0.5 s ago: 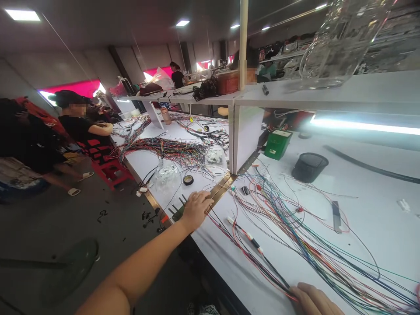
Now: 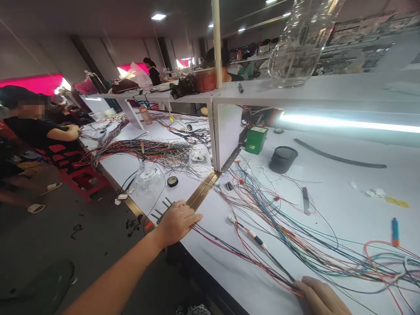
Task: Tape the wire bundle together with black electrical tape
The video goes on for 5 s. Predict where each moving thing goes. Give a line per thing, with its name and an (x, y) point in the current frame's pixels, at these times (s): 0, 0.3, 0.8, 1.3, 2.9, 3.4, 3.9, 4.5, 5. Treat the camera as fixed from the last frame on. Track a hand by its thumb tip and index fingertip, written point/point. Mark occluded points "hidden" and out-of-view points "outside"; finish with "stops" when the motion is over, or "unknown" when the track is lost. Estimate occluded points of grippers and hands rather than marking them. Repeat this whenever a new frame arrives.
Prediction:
multicolored wire harness: (279, 270) (286, 294) (299, 270) (309, 246) (258, 240) (281, 260) (308, 284) (310, 275) (310, 275)
left hand: (195, 222)/(202, 218) (218, 270)/(229, 241) (258, 228)/(259, 214) (264, 209)/(267, 199) (214, 181)/(216, 181) (227, 210)/(230, 195) (224, 248)/(230, 231) (237, 231)/(240, 216) (237, 232)/(240, 216)

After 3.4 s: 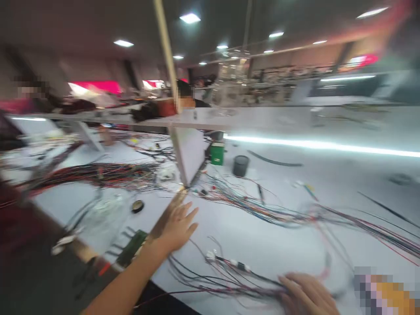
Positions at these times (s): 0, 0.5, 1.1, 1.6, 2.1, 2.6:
multicolored wire harness: (247, 263) (270, 278) (269, 268) stops
smartphone with pink screen: (390, 297) (390, 297) outside outside stops
left hand: (195, 225)/(198, 210) (196, 267)/(202, 247) (207, 246)/(210, 229) stops

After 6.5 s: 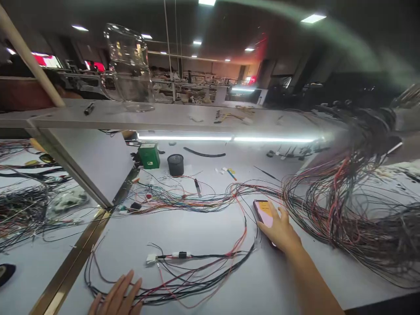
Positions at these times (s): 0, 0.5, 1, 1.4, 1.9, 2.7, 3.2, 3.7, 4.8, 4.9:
multicolored wire harness: (201, 255) (210, 256) (210, 252) (210, 252) (213, 253) (207, 266) (203, 265) (194, 264) stops
smartphone with pink screen: (268, 219) (275, 228) stops
right hand: (259, 219)/(270, 202) (293, 238)/(294, 227) (296, 241)/(286, 240) (294, 240)/(285, 240) (285, 249)/(285, 239) (212, 263)/(207, 255) (242, 267)/(237, 258) (218, 261)/(203, 246) (199, 237)/(194, 230) (199, 236)/(195, 228)

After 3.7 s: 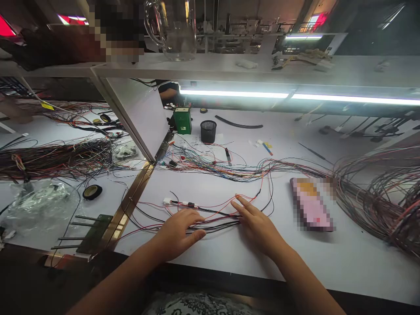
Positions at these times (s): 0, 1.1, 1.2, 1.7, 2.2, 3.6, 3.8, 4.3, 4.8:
multicolored wire harness: (220, 215) (216, 216) (217, 216) (210, 213) (213, 207) (225, 207) (226, 206) (222, 212) (222, 222)
left hand: (205, 235)/(207, 222) (186, 204)/(190, 190) (190, 210)/(196, 203) (186, 204)/(190, 203) (173, 198)/(172, 184) (218, 207)/(220, 209) (218, 205)/(218, 207) (216, 204)/(217, 203) (214, 227)/(225, 229)
right hand: (245, 218)/(231, 203) (228, 194)/(224, 189) (229, 194)/(225, 187) (218, 211)/(217, 215) (220, 205)/(219, 205) (226, 206)/(223, 197) (227, 206)/(225, 196) (226, 213)/(221, 201) (231, 227)/(221, 215)

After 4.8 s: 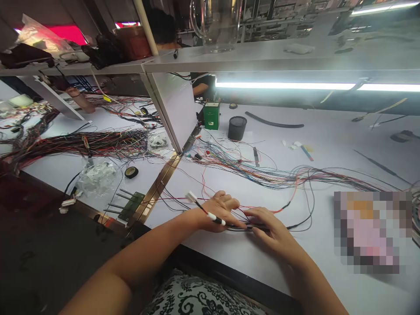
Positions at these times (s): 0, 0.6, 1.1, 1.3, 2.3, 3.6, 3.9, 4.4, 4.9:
multicolored wire harness: (244, 220) (237, 227) (243, 220) (241, 213) (237, 218) stops
left hand: (235, 224)/(246, 229) (176, 172)/(180, 163) (208, 229)/(221, 222) (232, 241)/(235, 236) (209, 201)/(210, 201) (168, 192)/(169, 192) (171, 184)/(172, 181) (163, 206)/(164, 208) unknown
right hand: (254, 228)/(244, 213) (242, 223)/(240, 225) (250, 209)/(247, 207) (248, 201)/(246, 199) (242, 216)/(242, 220) (244, 209)/(241, 212) (243, 220)/(242, 218) (248, 214)/(248, 212) (247, 219)/(247, 218)

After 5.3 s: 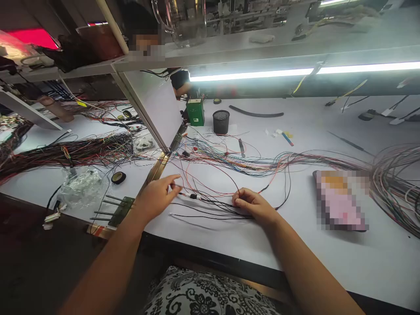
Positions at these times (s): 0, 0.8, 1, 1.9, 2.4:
multicolored wire harness: (228, 205) (234, 200) (234, 200) (226, 209) (219, 210)
left hand: (178, 186)/(180, 176) (246, 218)/(240, 219) (250, 218)/(242, 218) (212, 216)/(210, 211) (163, 191)/(164, 192)
right hand: (236, 202)/(236, 202) (247, 186)/(246, 191) (247, 186)/(246, 191) (234, 202)/(233, 205) (227, 215)/(226, 213)

